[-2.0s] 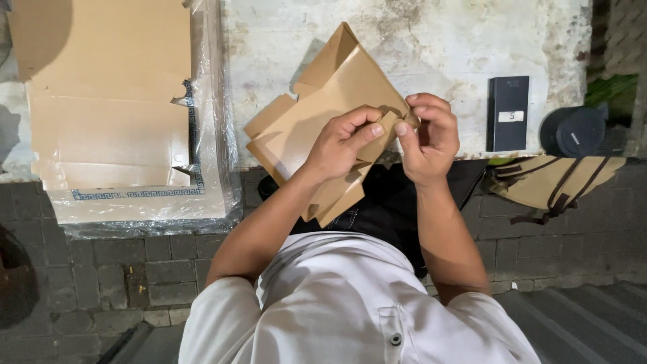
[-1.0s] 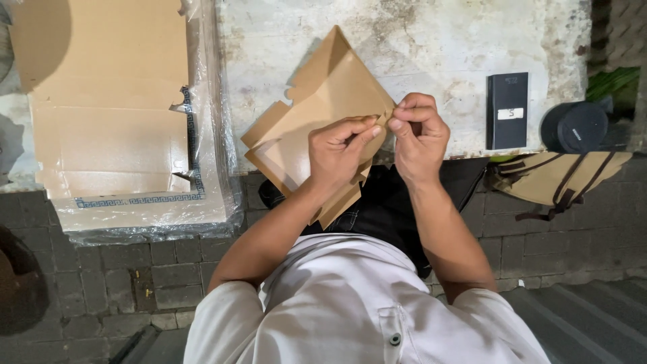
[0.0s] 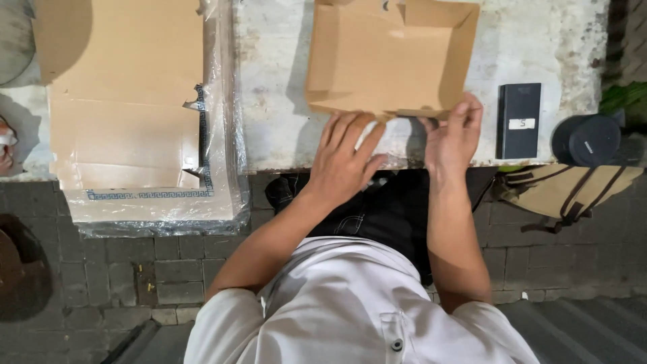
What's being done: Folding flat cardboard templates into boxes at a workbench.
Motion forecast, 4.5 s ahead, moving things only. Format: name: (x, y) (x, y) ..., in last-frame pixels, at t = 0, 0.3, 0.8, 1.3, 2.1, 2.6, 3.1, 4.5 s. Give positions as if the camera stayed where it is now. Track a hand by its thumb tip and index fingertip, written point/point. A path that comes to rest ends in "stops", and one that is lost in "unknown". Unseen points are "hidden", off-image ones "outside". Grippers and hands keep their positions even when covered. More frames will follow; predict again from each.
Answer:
brown cardboard box: (392, 59) (362, 70) (350, 62) (389, 64) (438, 64) (424, 52) (417, 67) (332, 63)
left hand: (387, 151)/(384, 123) (362, 125)/(360, 122) (361, 139)/(347, 130) (378, 109)/(368, 97) (382, 120)/(386, 114) (380, 125)/(383, 121) (387, 127)/(359, 59) (370, 114)/(369, 102)
right hand: (470, 104)/(467, 96) (415, 125)/(460, 108) (391, 122)/(391, 116) (390, 128)/(394, 109) (401, 123)/(399, 115) (395, 117)/(399, 96) (392, 131)/(372, 111) (390, 106)/(398, 86)

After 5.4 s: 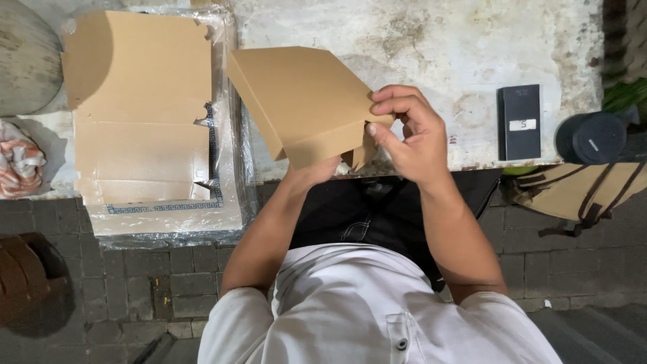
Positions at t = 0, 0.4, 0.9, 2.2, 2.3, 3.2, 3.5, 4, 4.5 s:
brown cardboard box: (308, 106) (311, 93) (312, 84) (295, 86) (295, 76) (376, 108) (358, 120) (359, 123) (337, 98)
left hand: (354, 128)/(354, 113) (355, 130)/(354, 118) (358, 127)/(358, 114) (364, 122)/(355, 116) (355, 118)/(354, 129) (285, 97)/(263, 55) (310, 90)/(308, 85) (329, 91)/(324, 70) (405, 135)/(383, 110)
right hand: (368, 123)/(377, 110) (371, 121)/(380, 105) (384, 120)/(392, 104) (371, 124)/(367, 106) (366, 131)/(364, 106) (421, 110)/(411, 111) (412, 125)/(396, 114) (449, 119)/(430, 111) (390, 129)/(410, 97)

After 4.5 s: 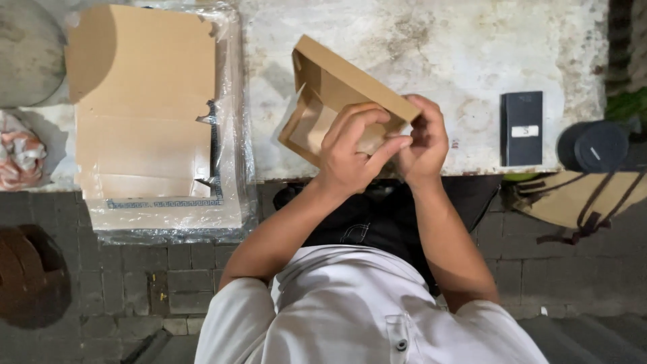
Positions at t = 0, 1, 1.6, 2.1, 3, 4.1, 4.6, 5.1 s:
brown cardboard box: (342, 101) (314, 105) (312, 102) (310, 113) (323, 112) (388, 123) (419, 125) (425, 126)
left hand: (409, 140)/(387, 114) (364, 121)/(363, 123) (366, 123)/(367, 124) (371, 131)/(372, 132) (369, 139)/(372, 144) (335, 101)/(322, 82) (386, 144)/(381, 122) (380, 137)/(379, 135)
right hand: (394, 133)/(414, 101) (392, 126)/(388, 130) (386, 127)/(384, 129) (386, 126)/(389, 126) (388, 142)/(386, 138) (465, 85)/(493, 67) (399, 136)/(403, 132) (386, 138)/(394, 133)

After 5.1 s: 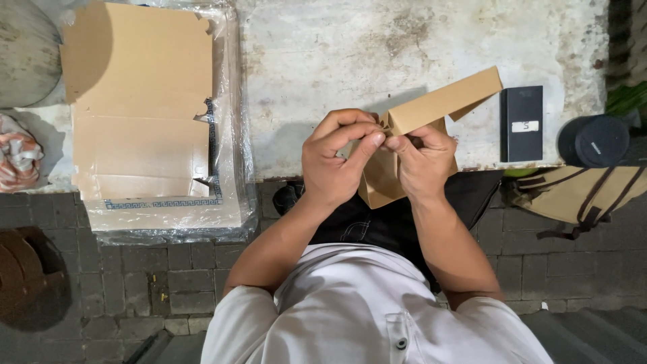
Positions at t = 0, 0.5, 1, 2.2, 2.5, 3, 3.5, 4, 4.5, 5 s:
brown cardboard box: (425, 121) (429, 122) (394, 84) (383, 88) (378, 87) (371, 82) (371, 78) (377, 105) (376, 86) hidden
left hand: (380, 133)/(379, 130) (383, 140)/(388, 128) (372, 125)/(367, 122) (340, 145)/(342, 116) (351, 149)/(351, 123) (348, 149)/(346, 123) (359, 141)/(355, 125) (332, 130)/(354, 114) (343, 104)/(363, 95) unknown
right hand: (385, 134)/(394, 130) (389, 135)/(399, 123) (369, 156)/(367, 126) (354, 173)/(383, 113) (365, 148)/(363, 125) (360, 140)/(360, 112) (367, 174)/(387, 99) (441, 124)/(460, 86) (412, 127)/(435, 93) (398, 131)/(402, 119)

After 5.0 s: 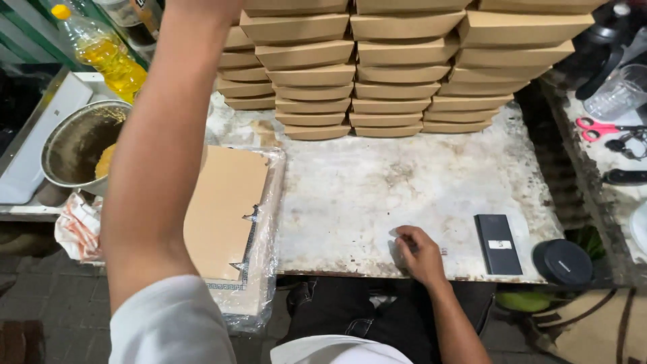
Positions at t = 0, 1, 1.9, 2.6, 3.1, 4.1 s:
flat brown cardboard template: (217, 207) (190, 220) (304, 187) (393, 236) (386, 237) (386, 244)
left hand: (267, 50)/(270, 33) (268, 170)/(257, 161) (320, 240)/(317, 240) (350, 219)/(330, 202) (361, 227)/(364, 207) (365, 217)/(362, 189)
right hand: (395, 242)/(397, 232) (396, 247)/(392, 240) (394, 231)/(378, 218) (437, 255)/(442, 226) (400, 242)/(408, 219) (408, 228)/(423, 201)

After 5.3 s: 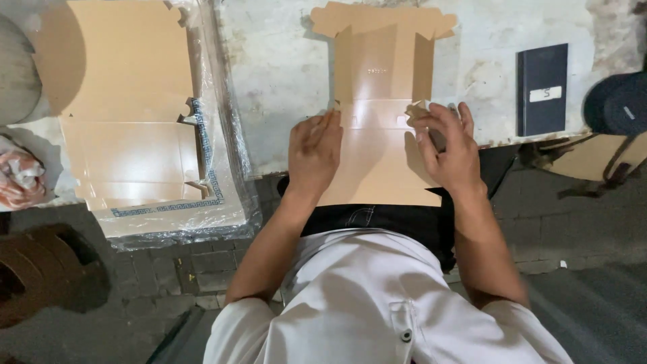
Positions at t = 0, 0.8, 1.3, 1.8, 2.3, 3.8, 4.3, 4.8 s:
flat brown cardboard template: (380, 109) (381, 108) (373, 94) (373, 80) (373, 80) (374, 65) (376, 73) (378, 76)
left hand: (340, 126)/(340, 113) (318, 170)/(297, 148) (331, 157)/(319, 138) (339, 147)/(340, 120) (343, 174)/(337, 121) (339, 157)/(342, 148) (327, 149)/(327, 148) (354, 151)/(353, 139)
right hand: (417, 134)/(429, 106) (449, 159)/(466, 143) (411, 160)/(426, 137) (412, 146)/(410, 115) (406, 155)/(408, 104) (405, 155)/(405, 137) (419, 149)/(411, 141) (429, 141)/(431, 143)

